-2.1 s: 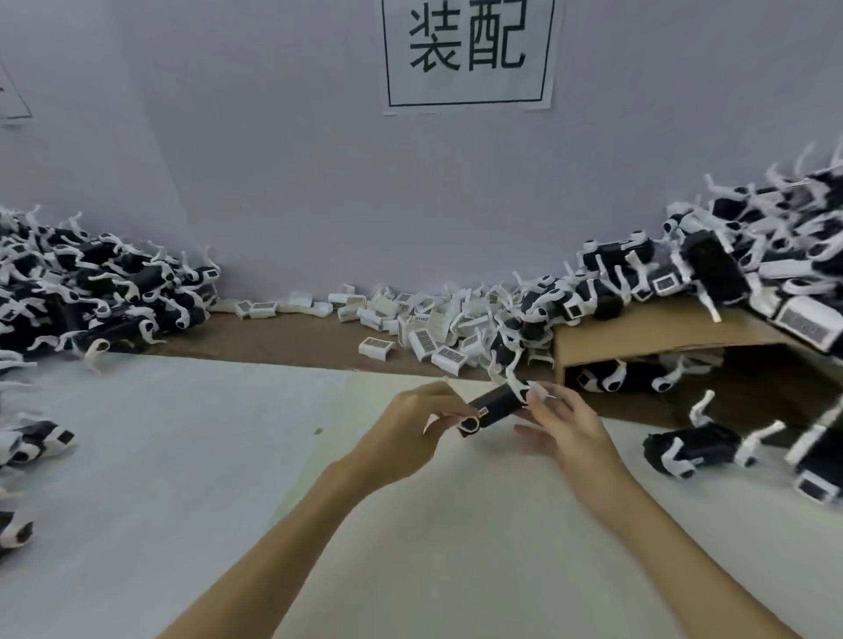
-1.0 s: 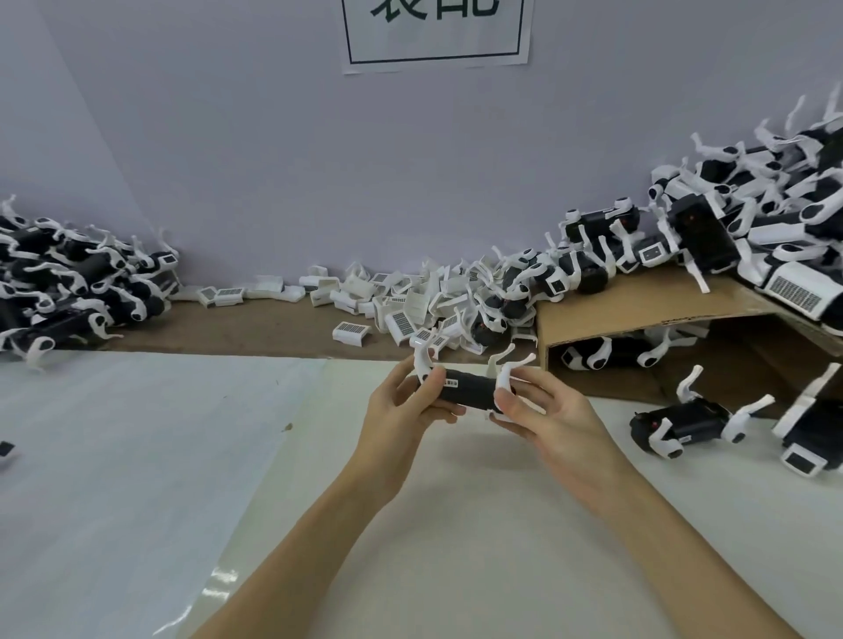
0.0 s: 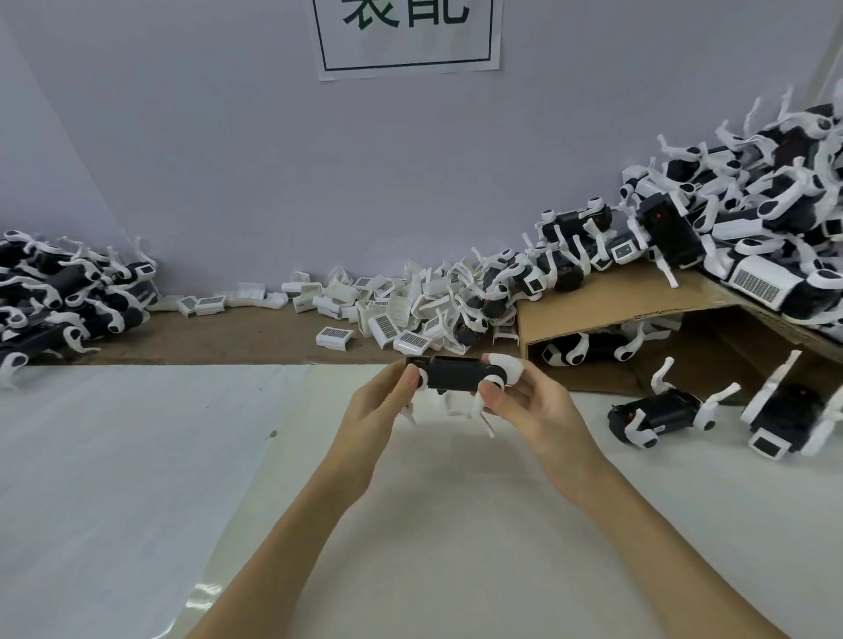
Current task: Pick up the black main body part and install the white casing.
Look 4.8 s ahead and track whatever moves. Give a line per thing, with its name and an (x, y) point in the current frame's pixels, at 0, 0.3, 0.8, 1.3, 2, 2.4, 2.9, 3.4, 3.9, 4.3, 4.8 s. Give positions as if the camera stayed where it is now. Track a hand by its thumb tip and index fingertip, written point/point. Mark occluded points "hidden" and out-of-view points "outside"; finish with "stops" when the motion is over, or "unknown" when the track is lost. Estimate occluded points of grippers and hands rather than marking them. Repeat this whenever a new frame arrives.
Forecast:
black robot dog body with white legs: (456, 374) (451, 389) (430, 397) (440, 382) (391, 420) (394, 413) (345, 381) (340, 379) (340, 384) (402, 402) (432, 423)
white casing with grille: (411, 344) (411, 344) (411, 344) (411, 344) (411, 344) (411, 344) (411, 344) (407, 350) (420, 348) (505, 383) (455, 414)
left hand: (421, 368)/(429, 368) (447, 392)/(453, 366) (413, 371)/(446, 366) (393, 346)/(428, 360) (307, 346)/(375, 381) (314, 340)/(375, 379) (342, 378)/(373, 382) (326, 368)/(361, 371) (307, 368)/(335, 382) (355, 354)/(377, 391) (383, 365)/(414, 389)
right hand: (476, 385)/(483, 362) (439, 412)/(470, 360) (486, 372)/(455, 374) (481, 374)/(447, 386) (420, 462)/(421, 383) (415, 457)/(428, 376) (436, 398)/(412, 403) (409, 360)/(399, 344) (427, 357)/(419, 340) (484, 397)/(495, 368) (429, 429)/(441, 390)

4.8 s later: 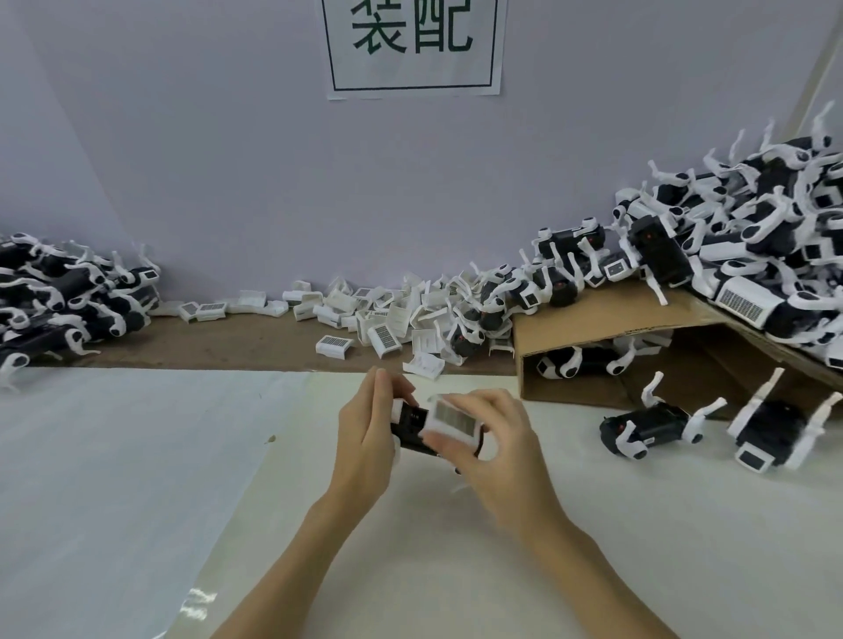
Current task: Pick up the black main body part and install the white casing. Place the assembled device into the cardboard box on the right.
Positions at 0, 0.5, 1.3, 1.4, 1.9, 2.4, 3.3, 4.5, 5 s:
black robot dog body with white legs: (429, 430) (438, 437) (446, 424) (447, 424) (443, 416) (462, 421) (442, 432) hidden hidden
left hand: (384, 372)/(413, 396) (406, 373)/(428, 385) (460, 434)/(457, 402) (459, 434)/(454, 407) (468, 437)/(445, 376) (453, 437)/(437, 369) (439, 390)/(419, 413) (130, 400)/(100, 387) (25, 428)/(28, 421)
right hand: (427, 435)/(439, 397) (419, 462)/(431, 399) (461, 450)/(462, 394) (459, 450)/(465, 391) (452, 443)/(452, 387) (464, 434)/(467, 405) (443, 453)/(438, 390) (360, 374)/(325, 385) (354, 376)/(318, 391)

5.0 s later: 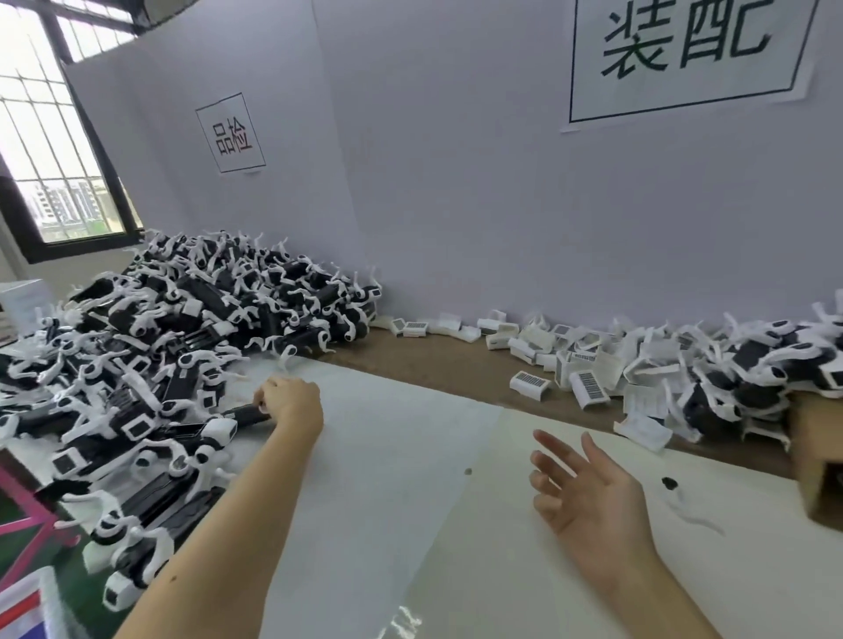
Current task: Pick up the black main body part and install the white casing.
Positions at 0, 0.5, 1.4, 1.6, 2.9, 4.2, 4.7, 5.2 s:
black robot dog body with white legs: (245, 416) (585, 417) (799, 553) (761, 547) (689, 566) (726, 533) (779, 597) (643, 531)
left hand: (292, 407)/(293, 400) (575, 420)/(590, 406) (738, 516)/(669, 460) (728, 548)/(690, 461) (588, 420)/(642, 494) (695, 533)/(674, 449) (776, 562)/(811, 548) (546, 407)/(611, 475)
right hand: (569, 432)/(525, 438) (694, 477)/(643, 477) outside/(788, 489) outside/(781, 494) (660, 618)/(688, 525) (746, 573)/(742, 509) (721, 588)/(718, 539) (695, 552)/(697, 507)

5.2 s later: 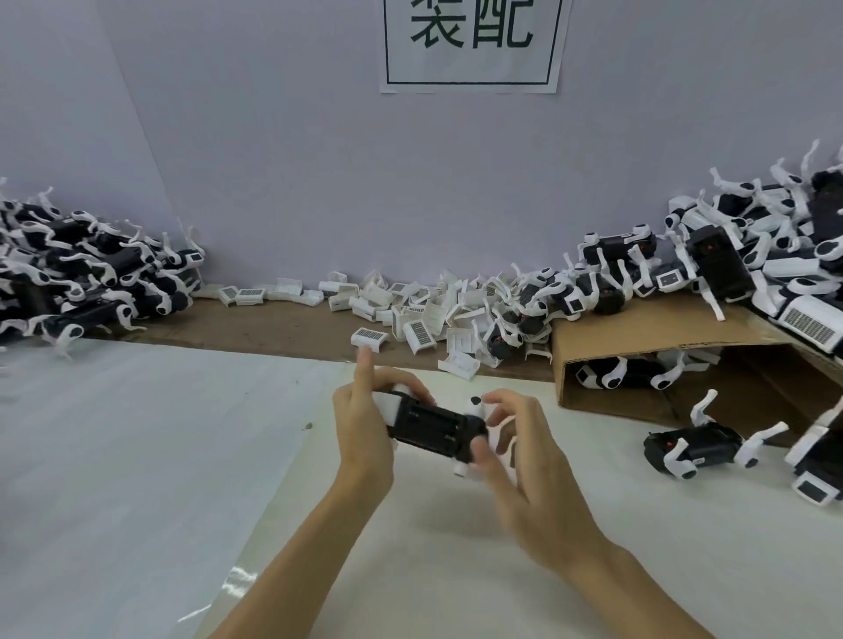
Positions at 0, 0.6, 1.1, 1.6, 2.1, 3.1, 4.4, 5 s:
black robot dog body with white legs: (431, 427) (393, 409) (435, 432) (477, 445) (478, 449) (472, 446) (496, 451) (494, 450)
white casing with grille: (460, 366) (453, 383) (527, 422) (529, 407) (484, 439) (476, 438) (495, 460) (498, 452)
left hand: (366, 347)/(423, 397) (324, 352)/(376, 384) (371, 364)/(422, 404) (427, 363)/(466, 405) (468, 383)/(466, 393) (488, 404)/(479, 386) (484, 448)/(483, 421) (489, 451)/(493, 413)
right hand: (474, 438)/(481, 407) (452, 392)/(464, 395) (547, 405)/(520, 391) (511, 410)/(519, 392) (465, 470)/(478, 409) (482, 479)/(484, 407) (500, 465)/(500, 431) (489, 469)/(498, 434)

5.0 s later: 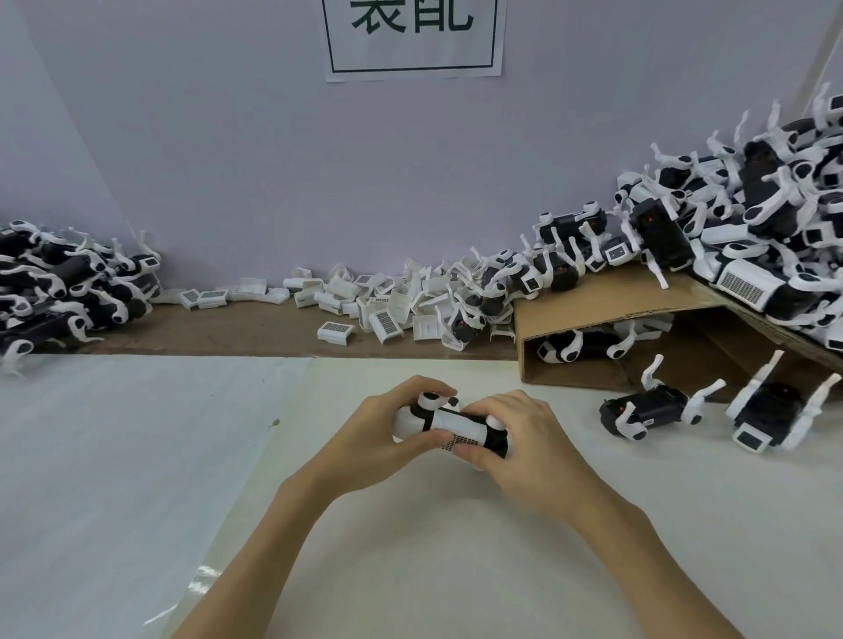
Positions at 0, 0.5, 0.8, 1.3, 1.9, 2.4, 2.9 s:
black robot dog body with white legs: (454, 428) (442, 416) (449, 408) (459, 397) (452, 393) (441, 406) (476, 370)
white casing with grille: (458, 430) (450, 417) (457, 404) (466, 378) (455, 384) (437, 406) (482, 351)
left hand: (448, 430)/(452, 392) (444, 414)/(439, 375) (449, 403)/(434, 398) (436, 372)/(421, 414) (439, 383)/(437, 379) (429, 436)/(432, 369) (364, 352)/(397, 347)
right hand: (450, 446)/(459, 413) (443, 454)/(449, 392) (454, 434)/(459, 374) (460, 423)/(450, 383) (468, 405)/(474, 366) (462, 444)/(468, 374) (512, 354)/(487, 390)

